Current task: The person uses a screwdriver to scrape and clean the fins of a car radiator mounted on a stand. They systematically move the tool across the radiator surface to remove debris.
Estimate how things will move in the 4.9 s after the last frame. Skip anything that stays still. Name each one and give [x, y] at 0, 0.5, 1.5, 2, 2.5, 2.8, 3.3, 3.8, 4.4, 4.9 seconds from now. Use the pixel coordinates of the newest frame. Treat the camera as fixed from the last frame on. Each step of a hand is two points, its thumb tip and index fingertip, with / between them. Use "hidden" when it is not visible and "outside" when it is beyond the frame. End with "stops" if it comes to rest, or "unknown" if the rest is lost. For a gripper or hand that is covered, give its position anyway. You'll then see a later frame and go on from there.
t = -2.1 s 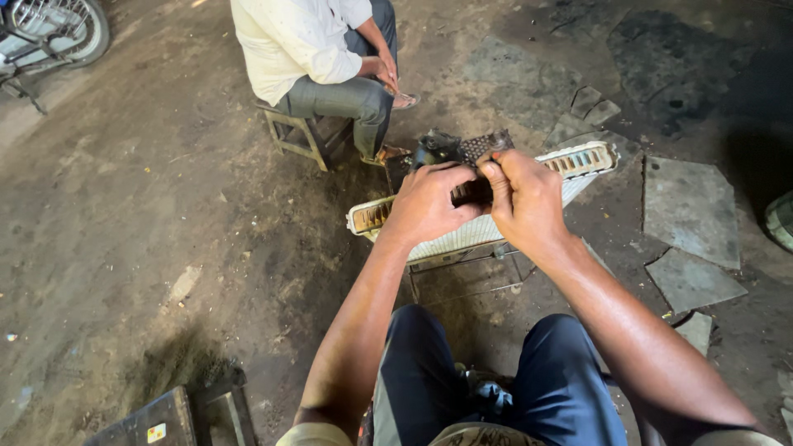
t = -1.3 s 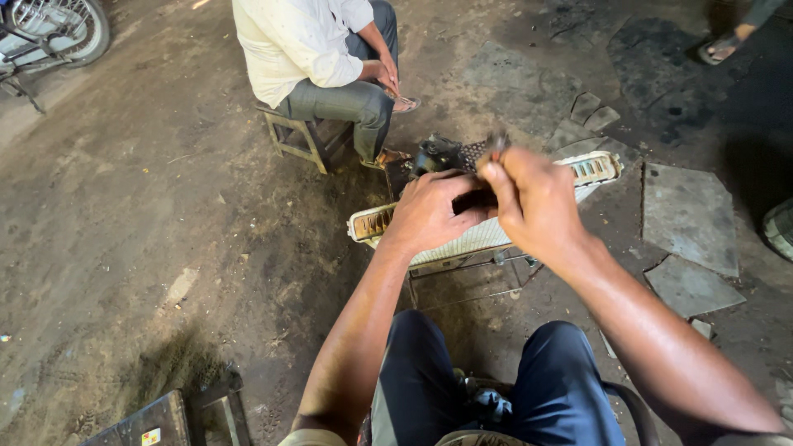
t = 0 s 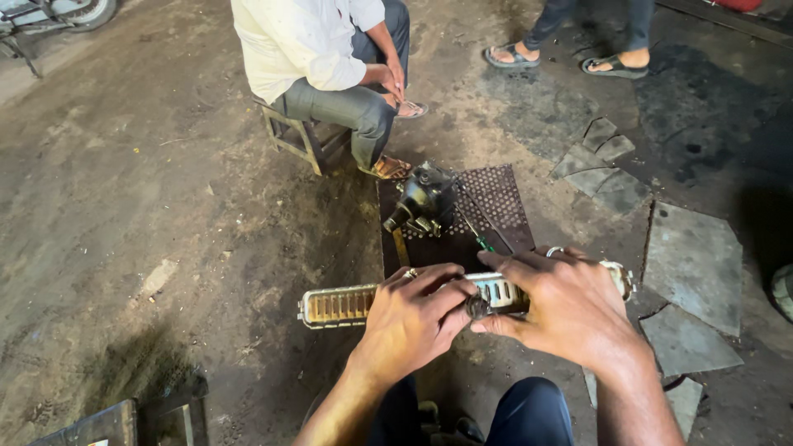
thin metal cleaning rod with orange band: [477, 306] [471, 286] [475, 278] [464, 235] [469, 253] [469, 247] [466, 223] [464, 247] [467, 256] [468, 256]
left hand: [470, 312]/[468, 289] [474, 303]/[461, 289] [478, 304]/[464, 289] [479, 276]/[464, 264] [474, 278]/[464, 267] [477, 273]/[465, 265] [476, 259]/[459, 252] [472, 280]/[460, 271] stops
right hand: [473, 333]/[483, 254] [467, 328]/[477, 252] [476, 328]/[497, 275] [475, 320]/[485, 245] [473, 316]/[488, 257] [473, 317]/[485, 253] [474, 316]/[484, 248] [470, 316]/[490, 256] stops

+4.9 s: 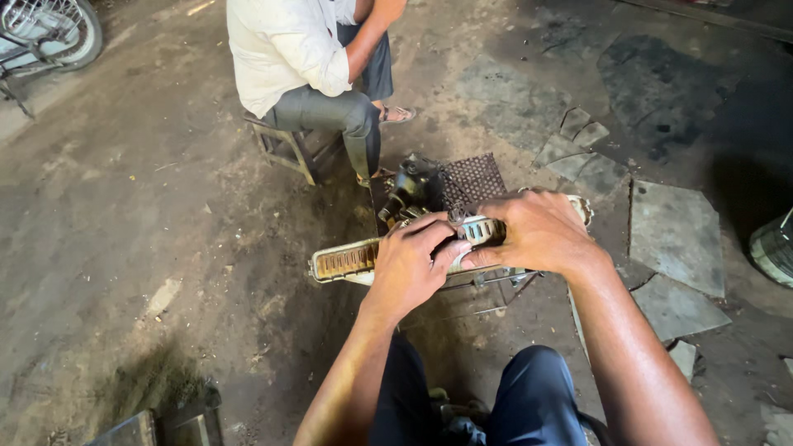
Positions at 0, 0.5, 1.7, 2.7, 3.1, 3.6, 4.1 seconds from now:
thin metal cleaning rod with orange band: [457, 221] [439, 207] [447, 193] [425, 130] [454, 137] [437, 141] [452, 135]
left hand: [464, 245]/[454, 234] [460, 229]/[451, 221] [457, 217]/[450, 210] [453, 201]/[439, 140] [468, 159]/[456, 141] [458, 209]/[459, 194] [466, 146]/[462, 118]
right hand: [466, 270]/[478, 223] [462, 274]/[463, 212] [465, 274]/[471, 215] [465, 272]/[470, 209] [461, 250]/[459, 203] [458, 245]/[467, 206] [461, 265]/[459, 205]

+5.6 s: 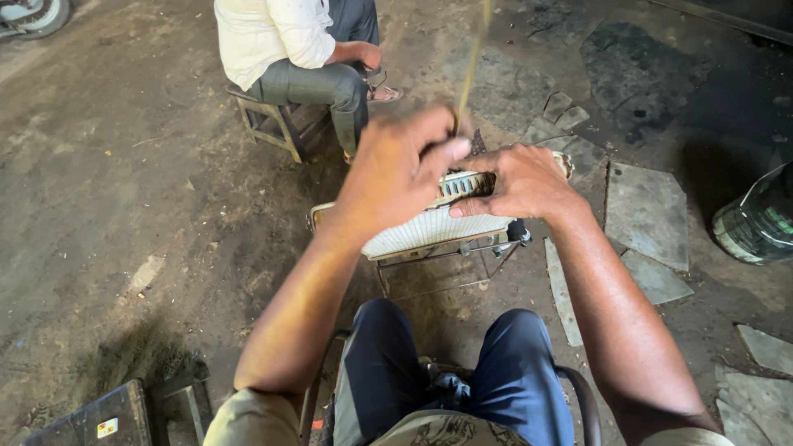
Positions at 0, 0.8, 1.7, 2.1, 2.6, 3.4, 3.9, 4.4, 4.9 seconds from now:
thin metal cleaning rod with orange band: [467, 93] [464, 112] [443, 164] [444, 167] [450, 167] [454, 157] [462, 157] [455, 114] [460, 159]
left hand: [462, 141]/[457, 135] [454, 170]/[446, 162] [450, 187]/[443, 175] [451, 191]/[442, 185] [455, 193]/[445, 184] [455, 203]/[445, 165] [458, 206]/[442, 170] [458, 199]/[446, 175] [457, 199]/[439, 186]
right hand: [454, 225]/[457, 172] [455, 222]/[460, 170] [455, 220]/[467, 175] [456, 218]/[470, 177] [578, 140]/outside [475, 190]/[471, 134] [454, 166]/[452, 158] [452, 116]/[449, 112] [452, 183]/[454, 173]

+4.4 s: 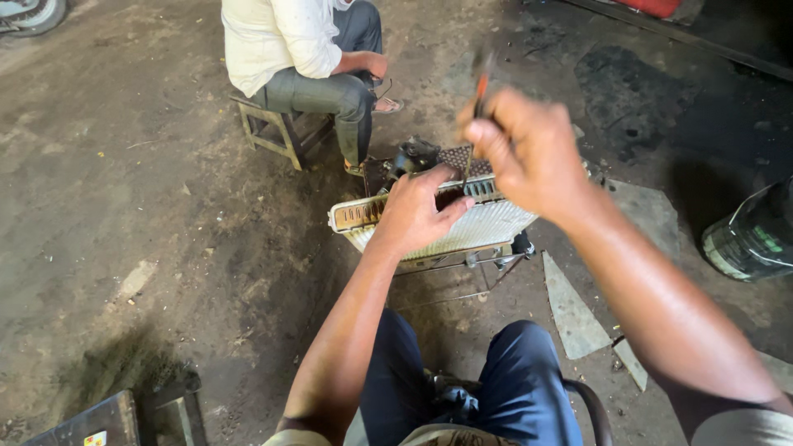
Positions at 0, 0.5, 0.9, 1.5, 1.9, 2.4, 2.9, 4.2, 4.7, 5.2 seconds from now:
thin metal cleaning rod with orange band: [476, 118] [473, 163] [496, 133] [481, 158] [474, 171] [487, 132] [475, 159] [493, 85] [498, 83] [497, 95]
left hand: [469, 202]/[457, 179] [468, 202]/[451, 189] [471, 202]/[462, 185] [470, 202]/[459, 189] [469, 204]/[457, 189] [473, 202]/[461, 188] [467, 193]/[465, 180] [465, 186]/[462, 169] [464, 178]/[461, 175] [463, 178]/[462, 171]
right hand: [472, 119]/[470, 116] [465, 186]/[466, 177] [483, 148]/[487, 144] [469, 182]/[470, 171] [465, 197]/[470, 186] [472, 155]/[474, 148] [461, 186]/[464, 158] [507, 24]/[497, 31] [523, 7]/[499, 23] [535, 16]/[506, 31]

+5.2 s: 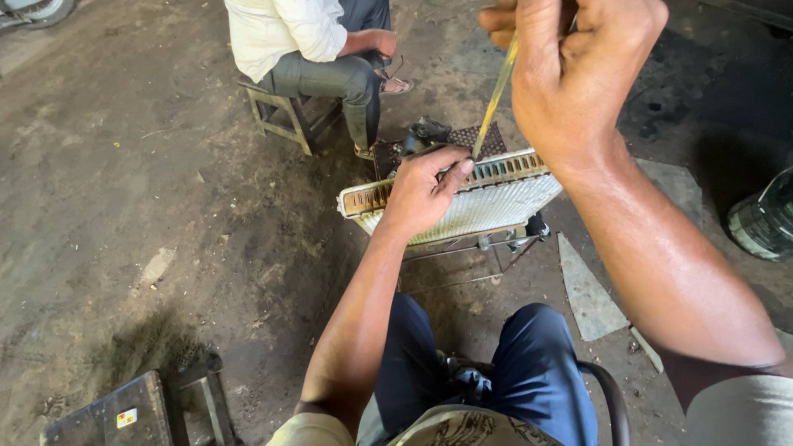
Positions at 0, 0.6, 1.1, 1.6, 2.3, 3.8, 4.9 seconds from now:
car radiator core: [468, 198] [473, 204] [471, 207] [469, 209] [468, 212] [468, 205] [460, 215]
thin metal cleaning rod with orange band: [502, 77] [500, 108] [488, 28] [472, 114] [457, 80] [464, 156] [457, 111]
left hand: [469, 165]/[468, 159] [474, 174]/[470, 162] [469, 179]/[470, 166] [469, 179]/[467, 161] [470, 184]/[470, 167] [476, 187]/[470, 165] [470, 142]/[465, 140]
right hand: outside/[513, 7] outside [477, 31]/[470, 25] [467, 133]/[479, 143] [459, 121]/[464, 94] [489, 147]/[493, 146] [480, 154]/[488, 154]

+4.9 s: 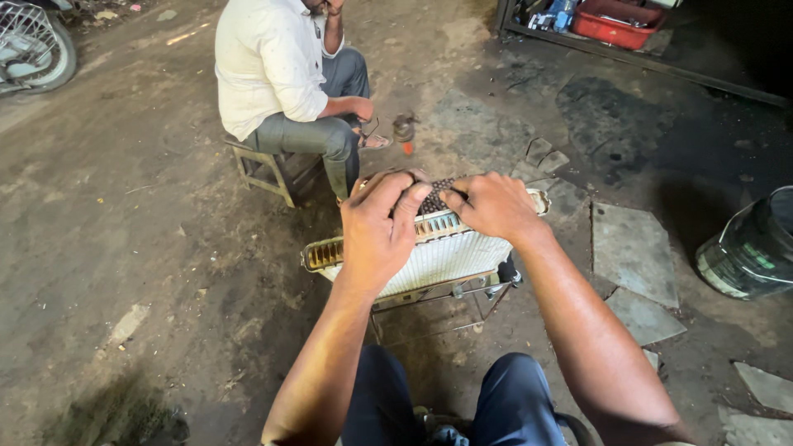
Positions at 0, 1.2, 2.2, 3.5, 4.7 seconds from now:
car radiator core: [429, 251] [437, 239] stops
thin metal cleaning rod with orange band: [409, 161] [424, 195] [422, 182] [435, 174] [429, 189]
left hand: [423, 188]/[418, 187] [432, 215]/[428, 211] [432, 202]/[427, 198] [436, 201]/[429, 199] [433, 216]/[425, 213]
right hand: [444, 194]/[453, 193] [454, 186]/[452, 177] [452, 186]/[456, 179] stops

